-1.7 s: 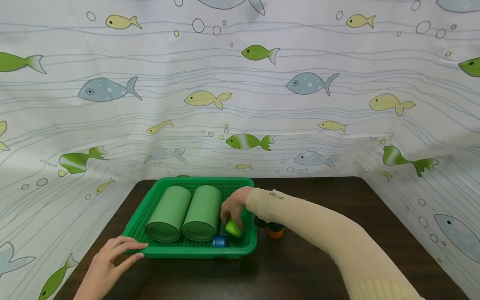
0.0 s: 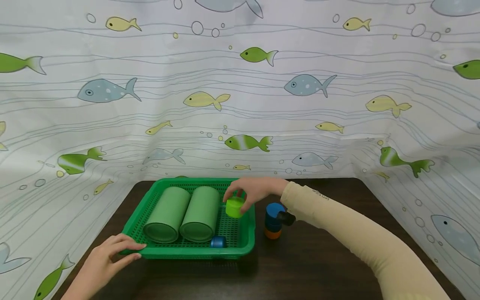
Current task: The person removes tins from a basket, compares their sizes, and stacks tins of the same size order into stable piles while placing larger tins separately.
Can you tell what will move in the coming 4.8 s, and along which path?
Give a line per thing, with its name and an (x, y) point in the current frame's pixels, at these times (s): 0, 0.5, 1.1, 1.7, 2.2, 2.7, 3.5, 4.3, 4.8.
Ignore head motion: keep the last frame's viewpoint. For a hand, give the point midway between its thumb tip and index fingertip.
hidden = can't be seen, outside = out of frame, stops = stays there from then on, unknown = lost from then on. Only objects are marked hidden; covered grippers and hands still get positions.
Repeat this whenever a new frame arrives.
small lime green tin: (235, 208) (243, 197) (259, 192) (272, 193) (275, 197) (275, 201) stops
left hand: (136, 256) (142, 255) stops
right hand: (227, 210) (236, 198) (251, 194) (264, 196) (267, 200) (267, 205) stops

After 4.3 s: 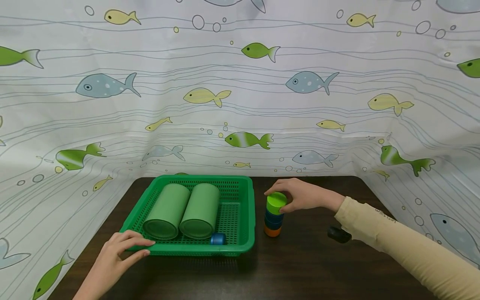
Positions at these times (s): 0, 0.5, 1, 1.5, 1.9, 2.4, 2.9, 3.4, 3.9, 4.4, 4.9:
small blue tin: (218, 239) (218, 239) (218, 239) (218, 239) (218, 239) (218, 239) (218, 239) (218, 239) (216, 239) (217, 238) (219, 216)
right hand: (269, 206) (269, 206) (268, 206) (263, 200) (245, 205) (225, 217) (217, 230) (210, 242) (209, 248) (211, 246) (214, 221)

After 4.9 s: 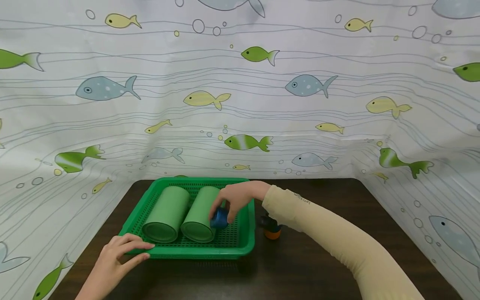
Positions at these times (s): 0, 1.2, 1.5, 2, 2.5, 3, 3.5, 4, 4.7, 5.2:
small blue tin: (219, 218) (266, 174) (272, 176) (278, 183) (280, 191) (279, 194) stops
right hand: (214, 223) (261, 176) (267, 179) (273, 184) (276, 191) (276, 195) stops

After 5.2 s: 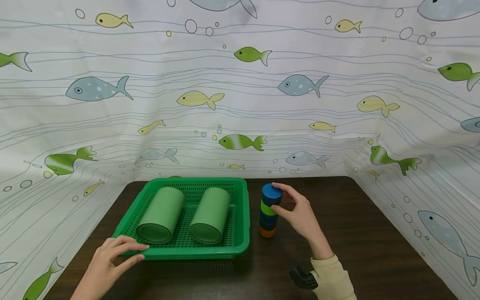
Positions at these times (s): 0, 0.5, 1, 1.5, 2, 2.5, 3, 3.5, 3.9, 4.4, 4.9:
right hand: (269, 196) (269, 196) (271, 187) (254, 177) (215, 177) (199, 194) (194, 210) (194, 224) (195, 231) (192, 236) (190, 235)

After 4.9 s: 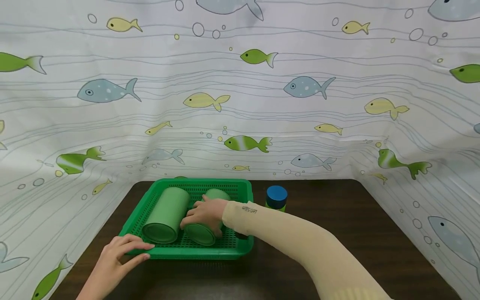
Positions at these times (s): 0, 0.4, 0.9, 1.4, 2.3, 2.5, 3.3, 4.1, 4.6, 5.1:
large pale green can: (206, 217) (202, 216) (199, 213) (197, 201) (227, 152) (240, 149) (296, 138) (312, 161) (313, 180) (315, 192)
right hand: (195, 235) (188, 227) (186, 217) (184, 202) (224, 133) (238, 128) (301, 120) (317, 148) (318, 168) (318, 180)

